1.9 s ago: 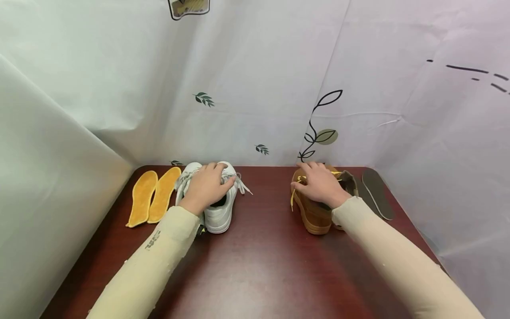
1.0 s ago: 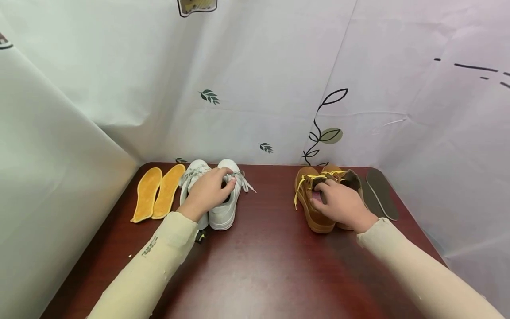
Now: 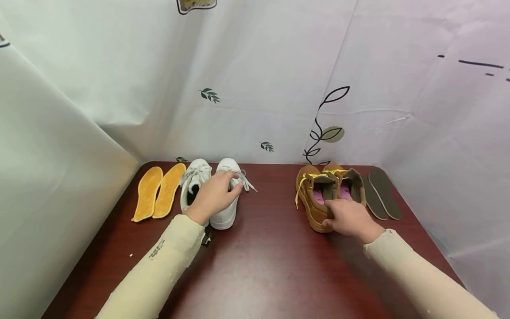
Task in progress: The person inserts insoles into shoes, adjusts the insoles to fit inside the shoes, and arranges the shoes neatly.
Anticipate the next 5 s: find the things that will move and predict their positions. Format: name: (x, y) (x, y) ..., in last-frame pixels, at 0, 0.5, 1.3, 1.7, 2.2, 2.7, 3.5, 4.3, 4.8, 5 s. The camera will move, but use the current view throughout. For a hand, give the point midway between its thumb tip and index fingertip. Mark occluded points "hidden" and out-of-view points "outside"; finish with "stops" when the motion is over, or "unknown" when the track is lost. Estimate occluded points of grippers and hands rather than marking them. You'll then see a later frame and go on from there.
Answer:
brown shoe with yellow laces: (316, 198) (316, 198) (315, 196) (309, 193) (299, 195) (290, 196) (276, 202) (273, 211) stops
left hand: (236, 181) (239, 184) (250, 186) (254, 187) (258, 187) (265, 186) (261, 195) (258, 205) (257, 210) (257, 210)
right hand: (326, 223) (326, 223) (324, 220) (319, 220) (310, 223) (299, 227) (278, 238) (270, 247) stops

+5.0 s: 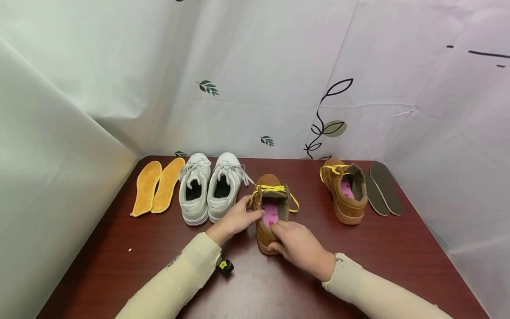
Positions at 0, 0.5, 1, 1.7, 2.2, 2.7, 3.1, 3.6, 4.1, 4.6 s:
left hand: (256, 206) (258, 191) (262, 190) (261, 193) (261, 194) stops
right hand: (267, 247) (268, 246) (268, 246) (271, 242) (288, 221) (318, 196) (339, 184) (361, 175) (370, 180) (369, 192)

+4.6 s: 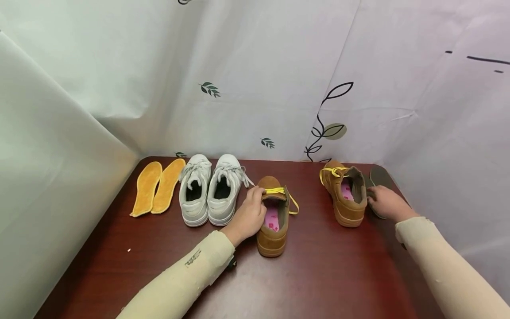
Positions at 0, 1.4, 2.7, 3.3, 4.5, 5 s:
dark olive insole: (373, 191) (373, 197) (373, 207) (373, 207) (380, 198) (375, 193)
right hand: (369, 194) (373, 206) (371, 205) (368, 208) (384, 196) (383, 192)

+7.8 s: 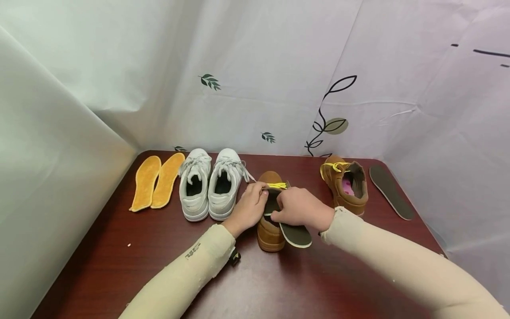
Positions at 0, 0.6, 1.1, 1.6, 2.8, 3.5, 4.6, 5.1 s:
dark olive insole: (284, 218) (287, 222) (284, 217) (283, 219) (282, 216) (279, 210) (275, 206) (274, 202)
right hand: (277, 218) (281, 225) (284, 221) (282, 220) (283, 227) (274, 220) (273, 216) (271, 213)

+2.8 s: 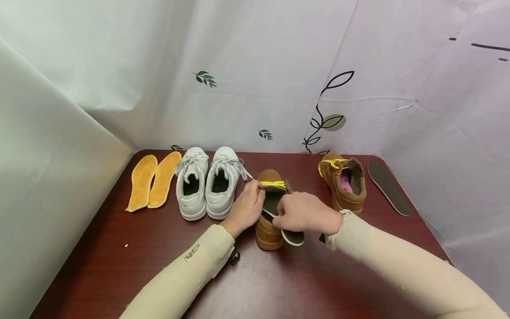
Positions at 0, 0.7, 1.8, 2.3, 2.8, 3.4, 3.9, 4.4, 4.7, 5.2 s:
dark olive insole: (280, 214) (277, 208) (273, 204) (272, 201) (271, 201) (273, 201) (275, 203) (273, 208) (273, 208) (275, 211)
right hand: (281, 225) (272, 219) (270, 215) (269, 211) (270, 217) (279, 219) (282, 224) (269, 227) (270, 229) (275, 240)

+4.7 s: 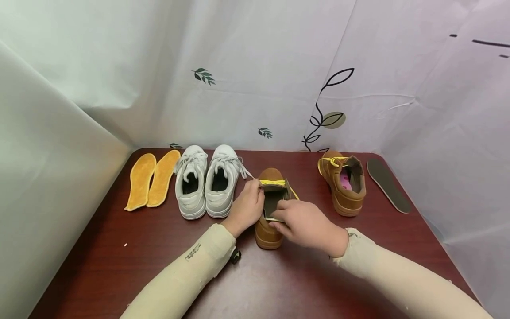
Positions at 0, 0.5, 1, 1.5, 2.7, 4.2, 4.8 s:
dark olive insole: (273, 206) (275, 210) (279, 214) (281, 214) (285, 216) (276, 212) (275, 206)
right hand: (270, 228) (274, 239) (273, 216) (275, 222) (283, 217) (270, 217) (269, 209)

